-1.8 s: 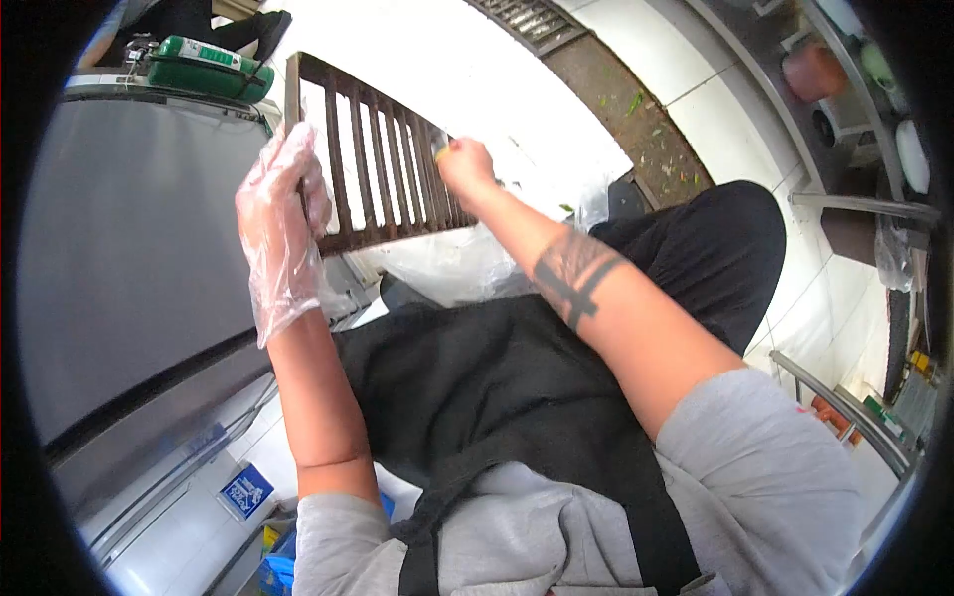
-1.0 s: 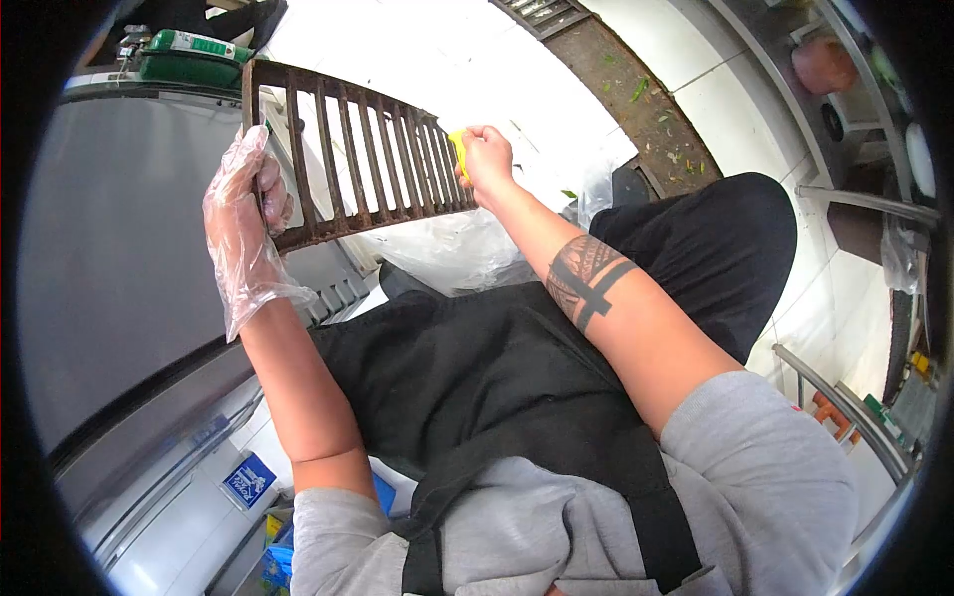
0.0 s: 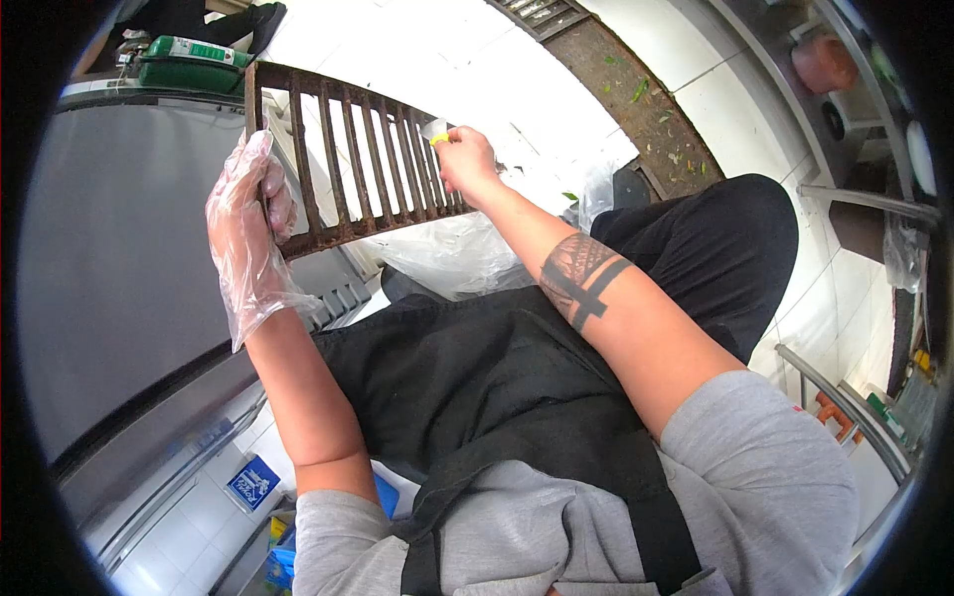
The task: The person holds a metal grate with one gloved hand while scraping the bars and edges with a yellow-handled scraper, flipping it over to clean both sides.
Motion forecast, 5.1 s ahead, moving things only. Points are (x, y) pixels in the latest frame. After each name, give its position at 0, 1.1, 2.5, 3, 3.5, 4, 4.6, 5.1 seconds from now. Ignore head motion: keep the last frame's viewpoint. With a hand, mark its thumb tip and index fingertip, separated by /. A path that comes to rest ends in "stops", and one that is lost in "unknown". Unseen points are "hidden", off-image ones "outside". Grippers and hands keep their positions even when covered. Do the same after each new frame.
rusty slotted metal grate: (365, 159) (356, 139) (355, 149) (353, 152) (348, 154) (350, 147) stops
yellow-handled scraper: (440, 139) (438, 130) (441, 119) (442, 119) (415, 114) stops
left hand: (259, 138)/(268, 148) (270, 118)/(273, 128) (235, 143)/(240, 138) (234, 146)/(239, 141) (238, 144)/(248, 147) (238, 145)/(247, 143) (242, 146)/(254, 147) (246, 141)/(257, 143)
right hand: (441, 143)/(441, 144) (440, 136)/(445, 118) (439, 126)/(430, 114) (441, 132)/(430, 121) (424, 123)/(415, 109) (418, 119)/(413, 112) (419, 106)/(420, 99) (421, 113)/(418, 100)

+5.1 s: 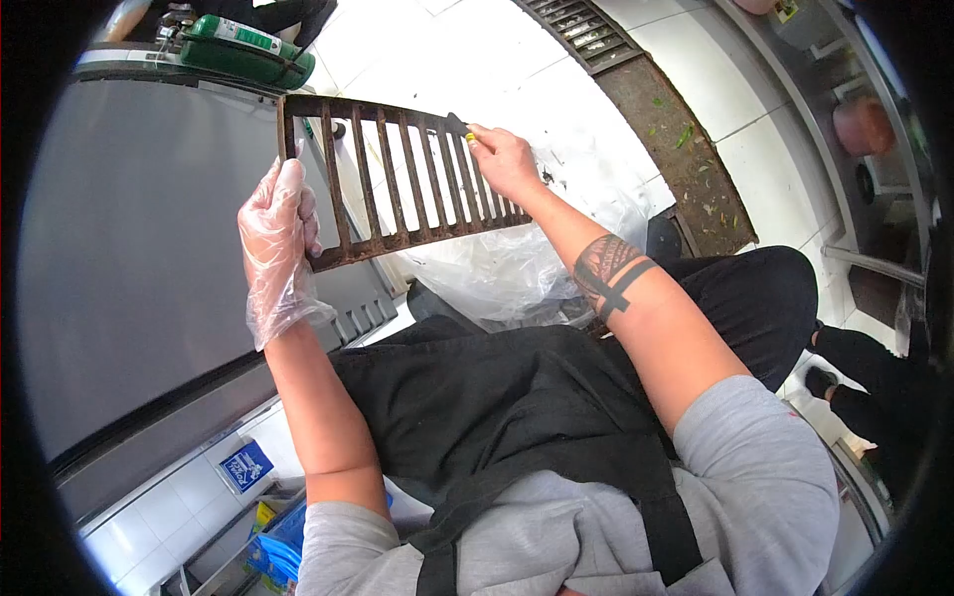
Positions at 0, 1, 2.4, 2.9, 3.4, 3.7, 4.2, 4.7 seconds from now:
rusty slotted metal grate: (408, 176) (406, 183) (393, 200) (375, 227) (377, 219) (379, 224) (392, 233) (400, 229)
yellow-handled scraper: (468, 136) (474, 126) (471, 134) (456, 133) (489, 135) (490, 149) (501, 194) (495, 197)
left hand: (298, 160)/(307, 160) (300, 159)/(306, 164) (308, 167)/(318, 160) (339, 175)/(352, 163) (323, 175)/(340, 181) (323, 179)/(337, 173) (340, 186)/(346, 159) (350, 187)/(354, 166)
right hand: (473, 143)/(471, 129) (490, 136)/(478, 126) (503, 139)/(470, 137) (495, 131)/(498, 129) (498, 138)/(510, 124) (499, 150)/(506, 137) (515, 197)/(520, 183) (511, 216)/(517, 206)

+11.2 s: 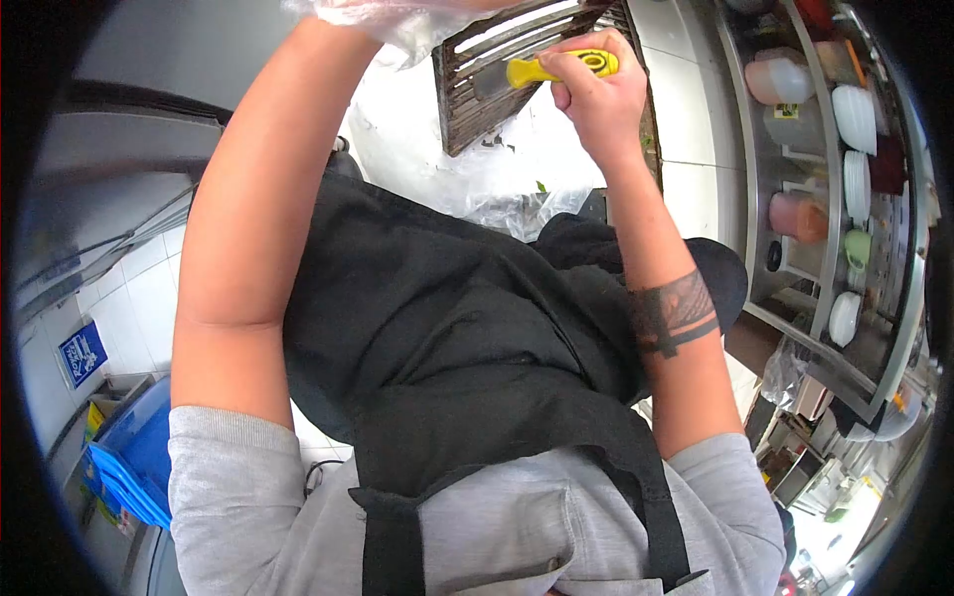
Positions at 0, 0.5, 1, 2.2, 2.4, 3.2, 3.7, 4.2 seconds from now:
rusty slotted metal grate: (514, 48) (536, 59) (560, 18) (541, 11) (542, 11) outside outside (514, 10)
yellow-handled scraper: (534, 70) (543, 76) (526, 73) (516, 96) (511, 91) (460, 100) (458, 96) (508, 84)
right hand: (560, 53)/(574, 49) (565, 60)/(580, 60) (551, 60)/(567, 59) (528, 111)/(528, 92) (524, 104)/(526, 93) (455, 109)/(459, 107) (458, 93)/(455, 104) (509, 87)/(518, 88)

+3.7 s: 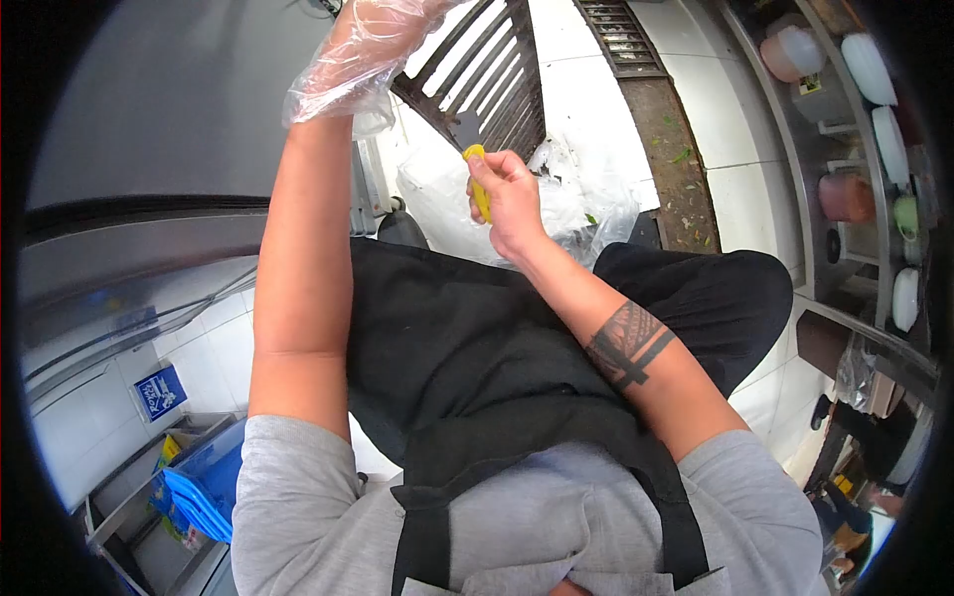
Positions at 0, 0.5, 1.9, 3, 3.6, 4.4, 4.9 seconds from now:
rusty slotted metal grate: (480, 69) (486, 82) (470, 83) (476, 83) (476, 81) (488, 94) (484, 88)
yellow-handled scraper: (475, 159) (515, 140) (476, 146) (465, 154) (495, 120) (499, 132) (493, 153)
left hand: outside outside/(464, 13) outside/(420, 3) outside outside/(433, 8) (491, 1)/(468, 20) outside/(451, 9)
right hand: (474, 157)/(475, 167) (515, 144)/(528, 141) (471, 153)/(491, 153) (457, 157)/(465, 170) (496, 128)/(506, 136) (512, 141)/(521, 138) (491, 167)/(499, 159)

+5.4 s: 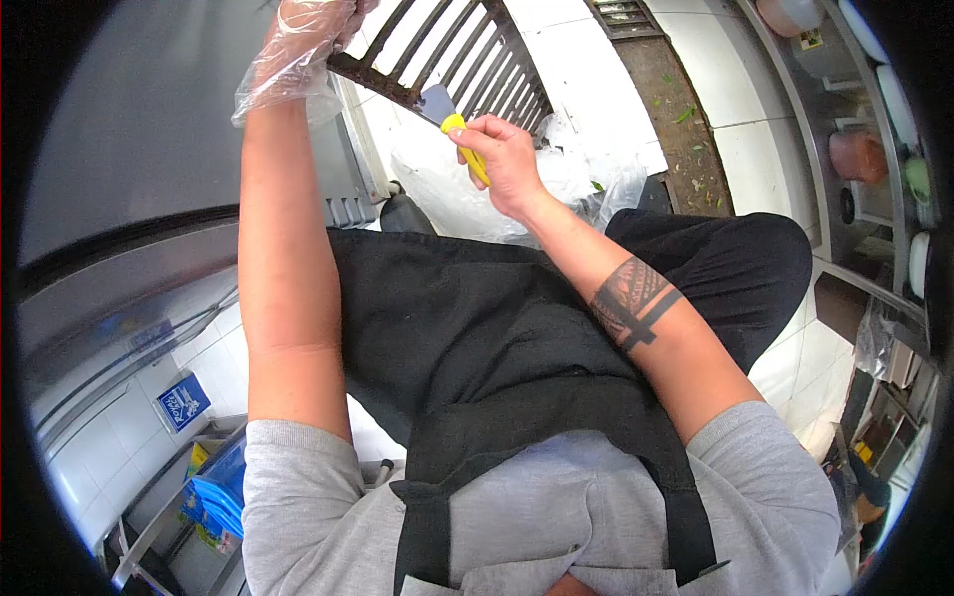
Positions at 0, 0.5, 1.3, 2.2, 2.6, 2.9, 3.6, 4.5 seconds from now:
rusty slotted metal grate: (450, 48) (457, 55) (451, 58) (466, 58) (464, 60) (466, 58) (478, 58) (479, 60)
yellow-handled scraper: (455, 128) (453, 144) (484, 135) (485, 140) (513, 128) (513, 149) (493, 138) (489, 127)
left hand: outside outside outside outside outside/(387, 1) outside outside outside/(419, 2)
right hand: (454, 133)/(458, 141) (459, 126)/(448, 142) (486, 134)/(496, 155) (484, 140)/(492, 168) (510, 112)/(492, 135) (504, 161)/(500, 174) (495, 145)/(486, 137) (491, 117)/(482, 120)

